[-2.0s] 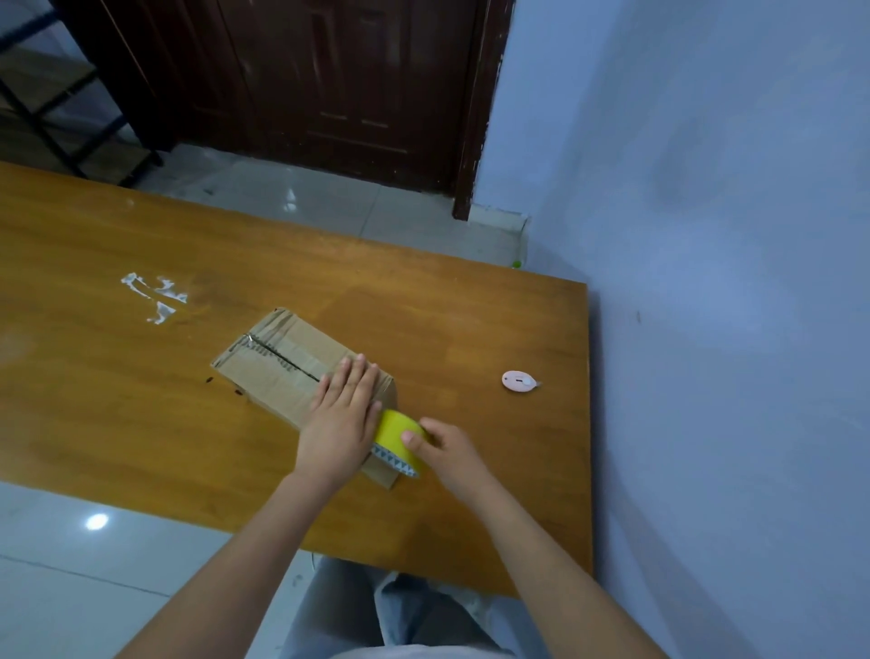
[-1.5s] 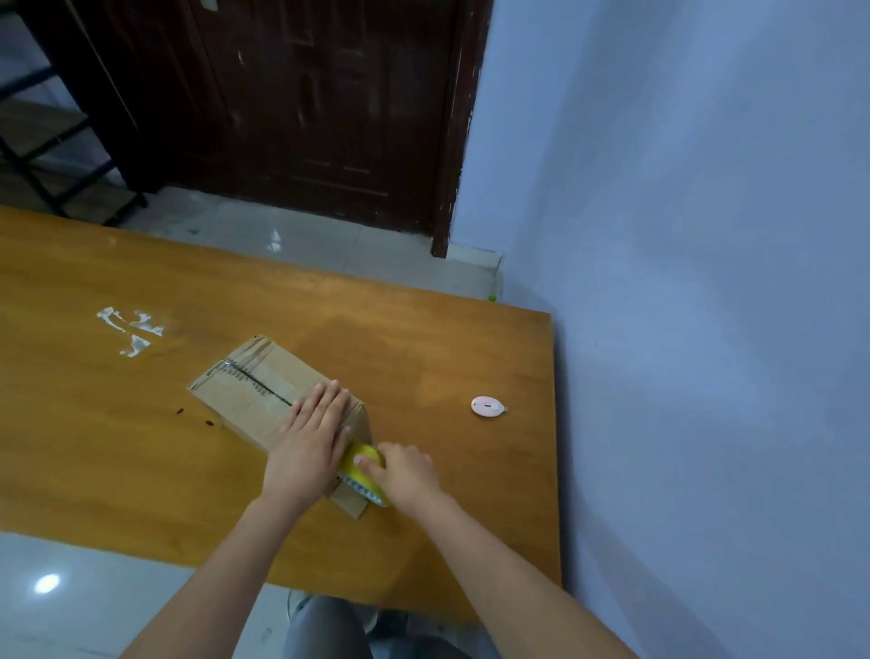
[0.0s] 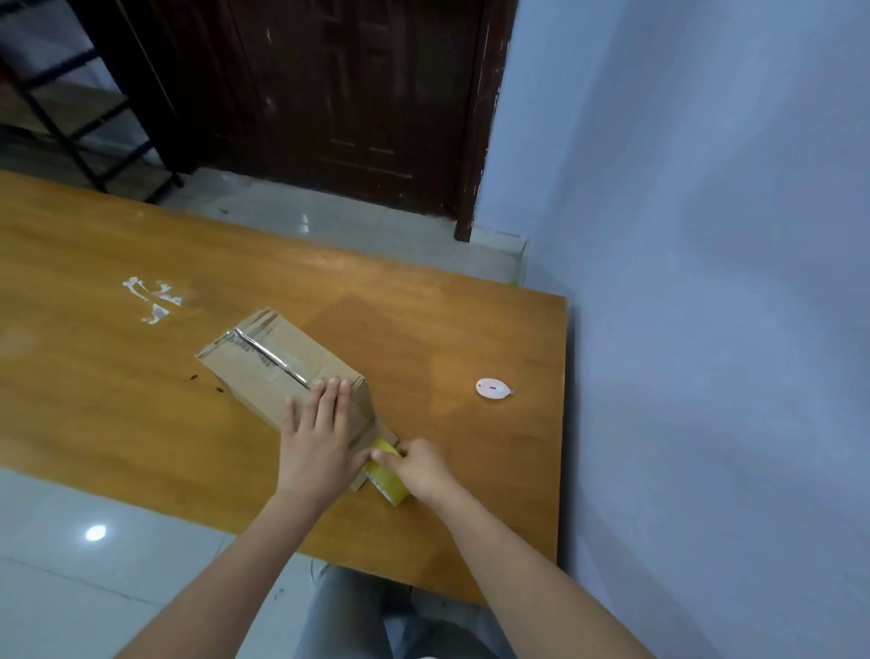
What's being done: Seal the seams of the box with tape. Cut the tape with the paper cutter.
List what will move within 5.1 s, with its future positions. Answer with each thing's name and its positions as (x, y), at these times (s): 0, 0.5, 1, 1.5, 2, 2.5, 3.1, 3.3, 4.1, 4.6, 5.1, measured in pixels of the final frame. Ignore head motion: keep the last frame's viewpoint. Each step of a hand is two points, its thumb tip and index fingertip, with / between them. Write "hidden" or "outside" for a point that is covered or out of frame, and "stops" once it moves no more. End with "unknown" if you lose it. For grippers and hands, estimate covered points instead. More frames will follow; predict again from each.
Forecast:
small pink oval paper cutter: (493, 389) (487, 387) (465, 390) (381, 405) (378, 410) (397, 401) (439, 427) stops
left hand: (374, 461)/(335, 398) (385, 456)/(343, 381) (389, 448)/(343, 373) (382, 453)/(341, 379) (387, 444)/(341, 374) (387, 447)/(341, 375) (389, 446)/(341, 373) (388, 447)/(341, 375) (348, 405)/(347, 381) (345, 402)/(345, 378) (351, 396)/(345, 373)
right hand: (370, 449)/(388, 466) (486, 395)/(499, 366) (456, 399)/(459, 383) (367, 418)/(387, 396) (359, 424)/(382, 401) (376, 409)/(400, 393) (428, 414)/(452, 406) (402, 403)/(411, 398) (366, 441)/(367, 441) (376, 455)/(377, 456) (374, 451)/(376, 453)

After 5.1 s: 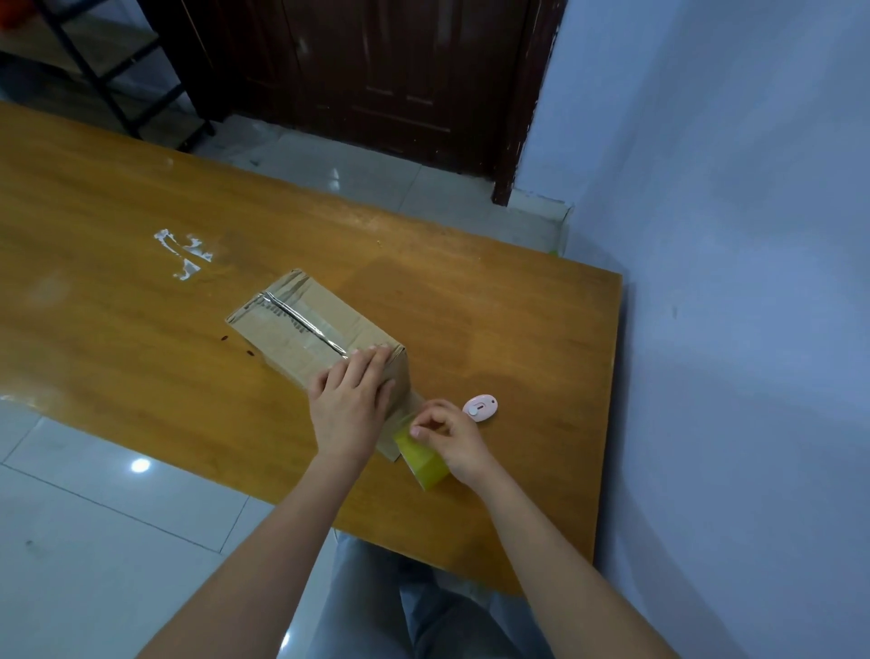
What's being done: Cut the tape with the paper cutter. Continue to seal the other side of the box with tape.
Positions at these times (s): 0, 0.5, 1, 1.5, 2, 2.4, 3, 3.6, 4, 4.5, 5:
yellow tape roll: (421, 458) (427, 459) (452, 383) (461, 319) (476, 243) (459, 261) (397, 379) (382, 390) (376, 391) (372, 415) (365, 422)
left hand: (386, 373)/(380, 347) (395, 375)/(395, 327) (469, 309)/(460, 314) (441, 243)/(440, 264) (467, 207)/(464, 221) (480, 208)/(463, 221) (442, 286)/(439, 290) (428, 293)/(407, 297) (419, 297)/(404, 307) (429, 288)/(431, 304) (420, 284)/(421, 299)
right hand: (408, 431)/(410, 435) (418, 428)/(413, 424) (451, 331)/(452, 333) (490, 263)/(491, 252) (476, 207)/(461, 212) (449, 227)/(445, 241) (380, 359)/(364, 372) (368, 370)/(354, 378) (363, 360)/(354, 385) (366, 370)/(351, 401) (362, 381)/(350, 417)

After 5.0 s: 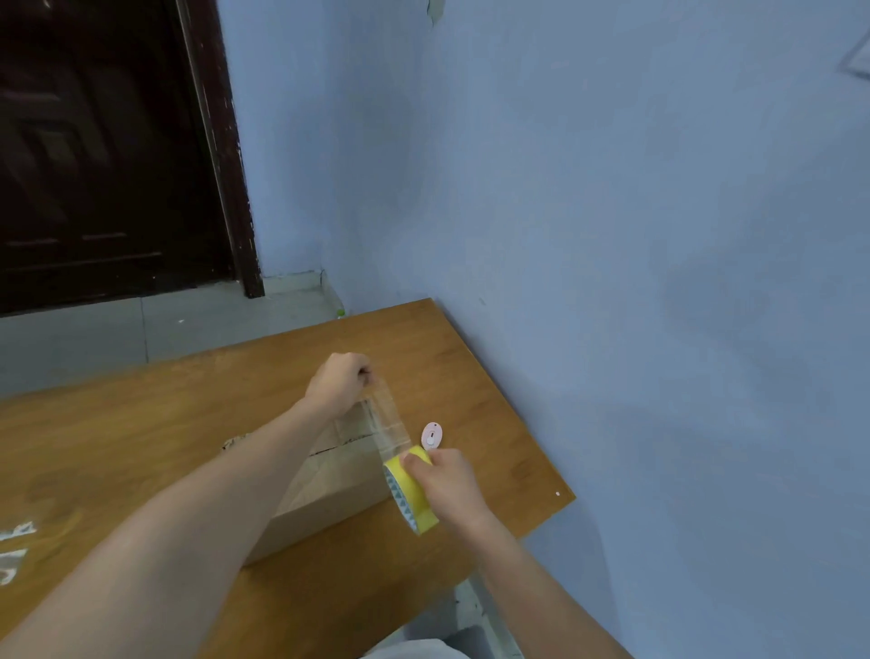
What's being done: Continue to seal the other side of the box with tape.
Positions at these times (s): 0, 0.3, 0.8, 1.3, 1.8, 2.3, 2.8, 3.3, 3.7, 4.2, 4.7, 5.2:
left hand: (352, 374)/(365, 383) (345, 384)/(354, 395) (356, 382)/(363, 392) (365, 384)/(367, 394) (364, 381)/(367, 391) (361, 382)/(362, 394) (358, 381)/(360, 393) (366, 378)/(361, 388) (365, 377)/(360, 386) (367, 376)/(364, 385) (368, 380)/(363, 390) (370, 395)/(362, 401)
right hand: (402, 455)/(428, 477) (393, 463)/(403, 485) (395, 466)/(397, 485) (396, 473)/(396, 497) (399, 470)/(399, 494) (400, 466)/(403, 492) (399, 467)/(414, 493) (397, 466)/(413, 491) (395, 468)/(404, 493) (395, 470)/(396, 496) stops

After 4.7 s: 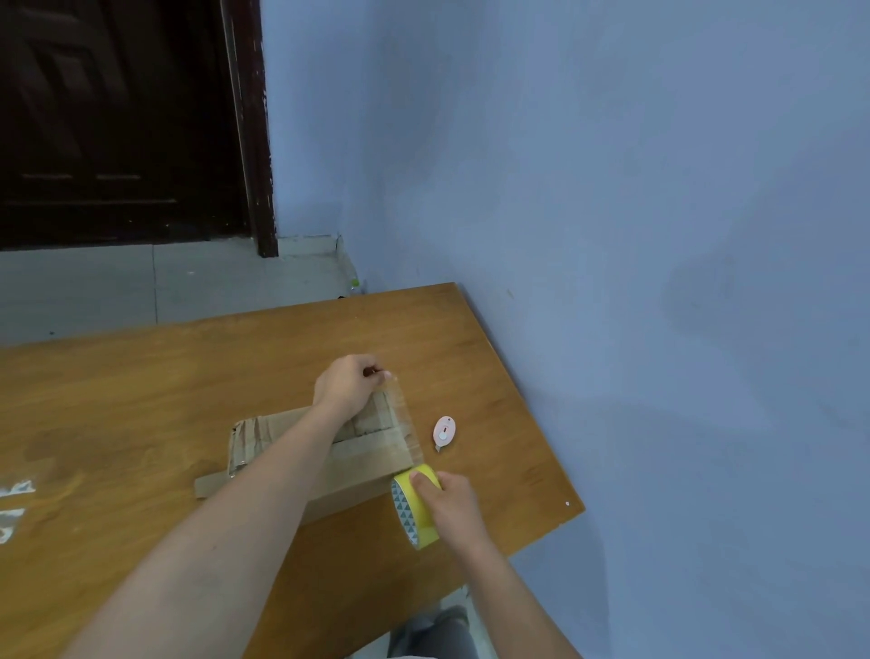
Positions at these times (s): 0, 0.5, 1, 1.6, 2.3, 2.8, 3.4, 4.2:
brown cardboard box: (325, 454) (325, 454) (325, 454) (294, 441) (296, 448) (297, 451) (295, 446) (298, 444)
yellow tape roll: (417, 505) (416, 506) (415, 507) (394, 489) (392, 492) (388, 509) (390, 519) (393, 518)
left hand: (387, 369)/(381, 379) (387, 384)/(378, 389) (364, 383)/(369, 393) (367, 423)/(365, 407) (377, 435)/(357, 411) (376, 443)/(361, 409) (369, 442)/(360, 427) (382, 448)/(364, 423)
right hand: (409, 472)/(409, 498) (409, 470)/(408, 492) (404, 471)/(415, 495) (386, 453)/(383, 469) (385, 479)/(384, 501) (379, 480)/(378, 505) (387, 498)/(389, 531) (389, 490)/(391, 526)

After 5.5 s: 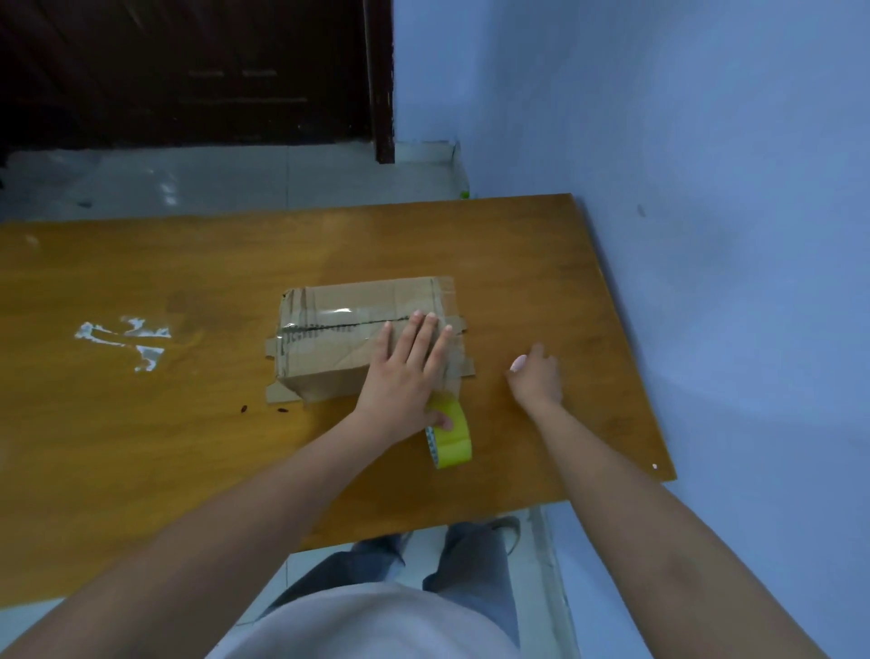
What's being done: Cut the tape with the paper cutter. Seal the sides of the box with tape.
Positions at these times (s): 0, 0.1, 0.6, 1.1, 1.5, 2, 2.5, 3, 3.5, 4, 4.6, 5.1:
brown cardboard box: (363, 338) (363, 338) (363, 338) (363, 338) (363, 338) (363, 338) (361, 339) (359, 340) (359, 338) (331, 346) stops
yellow tape roll: (449, 433) (448, 433) (447, 435) (449, 436) (448, 433) (450, 439) (437, 444) (453, 446) (457, 445) (463, 421) (474, 424) (461, 413)
small pink oval paper cutter: (518, 363) (523, 362) (476, 389) (479, 379) (493, 399) (492, 407) stops
left hand: (453, 422)/(441, 321) (453, 424)/(440, 322) (455, 419)/(443, 321) (456, 419)/(441, 319) (457, 420)/(441, 318) (462, 423)/(444, 320) (444, 367)/(441, 336) (433, 362)/(438, 332) (437, 374)/(433, 343) (414, 368)/(418, 342) (433, 330)/(427, 298) (433, 309)/(435, 309)
right hand: (515, 369)/(529, 358) (511, 366)/(529, 356) (464, 390)/(481, 378) (465, 378)/(484, 369) (493, 399)/(502, 391) (448, 397)/(443, 390) (447, 413)/(446, 404) (476, 426)/(477, 419) (481, 424)/(483, 419) (479, 397)/(482, 394) (493, 410)/(497, 408) (481, 398)/(485, 394)

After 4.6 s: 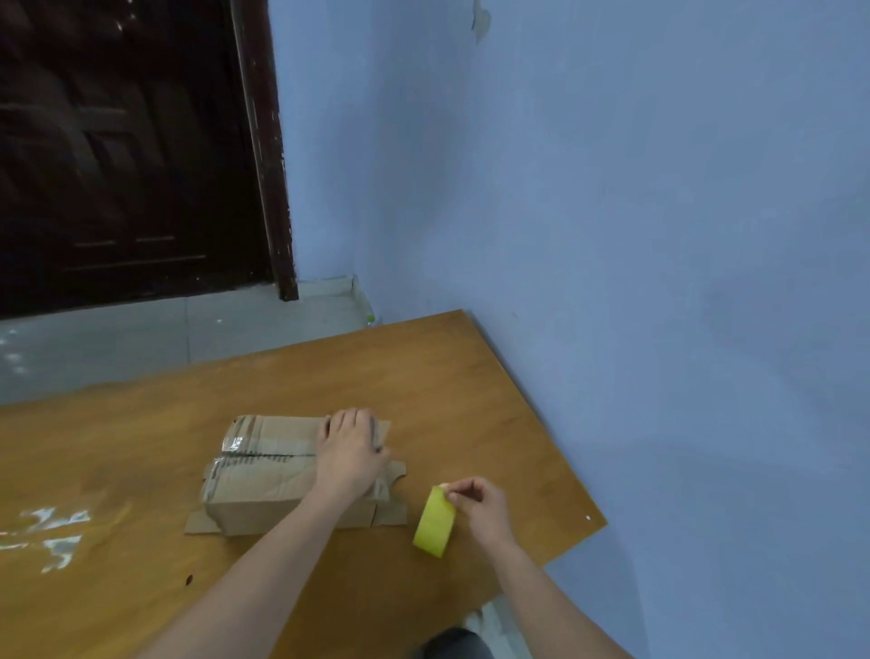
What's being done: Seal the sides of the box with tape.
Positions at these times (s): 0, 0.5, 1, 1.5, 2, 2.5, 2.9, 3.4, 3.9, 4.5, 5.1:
brown cardboard box: (292, 473) (292, 473) (291, 472) (291, 468) (292, 470) (292, 472) (293, 471) (280, 477) (281, 480) (288, 488) (281, 491)
yellow tape roll: (435, 520) (422, 512) (410, 509) (416, 502) (407, 490) (419, 499) (421, 503) (414, 490) (400, 469) (358, 475) (373, 486)
left hand: (383, 440)/(372, 414) (379, 422)/(380, 422) (397, 426)/(385, 437) (374, 426)/(380, 418) (372, 513)/(376, 494) (373, 512)/(371, 511) (380, 496)/(384, 501) (354, 501)/(369, 470) (364, 455)/(295, 419) (316, 503)/(313, 424) (338, 452)/(254, 417)
right hand: (449, 502)/(452, 497) (436, 493)/(439, 488) (426, 488)/(428, 483) (431, 479)/(431, 477) (423, 469)/(424, 466) (436, 475)/(438, 472) (438, 480)/(439, 478) (428, 465)/(430, 463) (404, 442)/(403, 438) (363, 445)/(357, 444) (374, 453)/(367, 453)

